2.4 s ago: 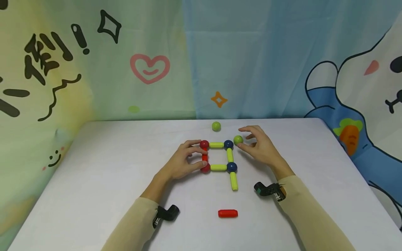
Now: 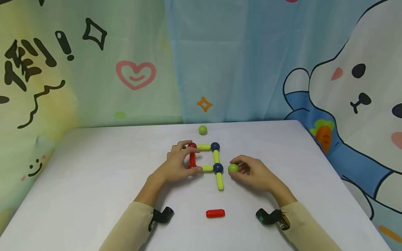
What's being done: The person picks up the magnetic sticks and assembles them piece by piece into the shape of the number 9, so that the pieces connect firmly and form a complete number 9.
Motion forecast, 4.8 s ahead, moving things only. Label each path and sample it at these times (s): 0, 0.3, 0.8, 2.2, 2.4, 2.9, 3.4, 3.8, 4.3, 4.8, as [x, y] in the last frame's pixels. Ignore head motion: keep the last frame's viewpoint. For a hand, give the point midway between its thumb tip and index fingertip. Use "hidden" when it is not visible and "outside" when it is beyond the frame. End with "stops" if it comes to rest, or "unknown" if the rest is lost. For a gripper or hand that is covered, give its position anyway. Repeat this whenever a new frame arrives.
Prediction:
green magnetic ball: [233, 169] [233, 172] [236, 175] [232, 186] [232, 187] [227, 194] [224, 193] stops
left hand: [205, 159] [210, 163] [219, 170] [226, 179] [226, 178] [227, 178] [226, 177] stops
right hand: [235, 168] [235, 171] [237, 173] [236, 185] [236, 186] [232, 192] stops

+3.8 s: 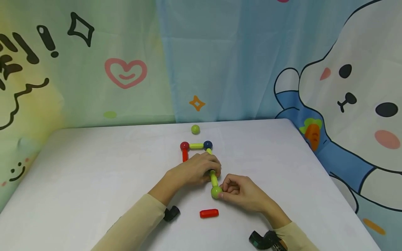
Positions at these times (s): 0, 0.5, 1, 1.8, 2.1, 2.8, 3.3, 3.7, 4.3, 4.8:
green magnetic ball: [195, 130] [195, 130] [195, 130] [195, 130] [195, 130] [195, 130] [195, 130] [196, 129] [189, 128] [188, 134]
left hand: [219, 176] [219, 176] [218, 174] [207, 147] [205, 137] [201, 126] [203, 130] [205, 132] [197, 128] [197, 134]

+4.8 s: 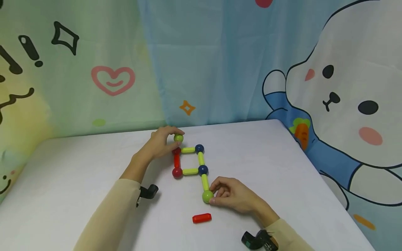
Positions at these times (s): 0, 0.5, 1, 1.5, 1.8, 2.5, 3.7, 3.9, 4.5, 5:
green magnetic ball: [178, 138] [174, 154] [171, 176] [174, 190] stops
left hand: [188, 139] [183, 153] [181, 175] [182, 189] [184, 189] [187, 188] [187, 188] [187, 188] [202, 205] [209, 215]

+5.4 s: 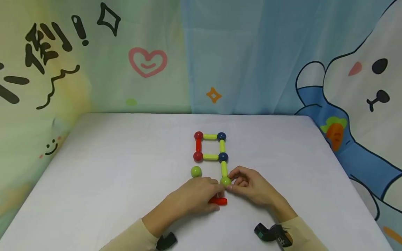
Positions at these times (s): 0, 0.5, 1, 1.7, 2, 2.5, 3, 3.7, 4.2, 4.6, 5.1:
red magnetic stick: [218, 202] [213, 194] [210, 188] [213, 182] stops
left hand: [225, 202] [219, 193] [215, 186] [217, 182] [217, 182] [216, 181] [208, 174] [200, 171] [201, 173] [202, 173] [202, 178]
right hand: [232, 181] [232, 181] [231, 181] [232, 182] [232, 182] [231, 182] [230, 179] [214, 180] stops

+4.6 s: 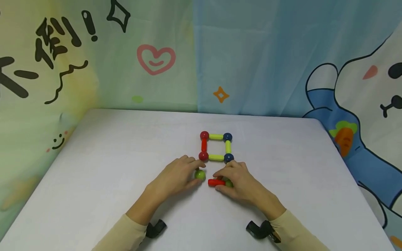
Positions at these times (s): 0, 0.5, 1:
green magnetic ball: [200, 175] [200, 180] [202, 183]
left hand: [207, 174] [207, 179] [208, 182]

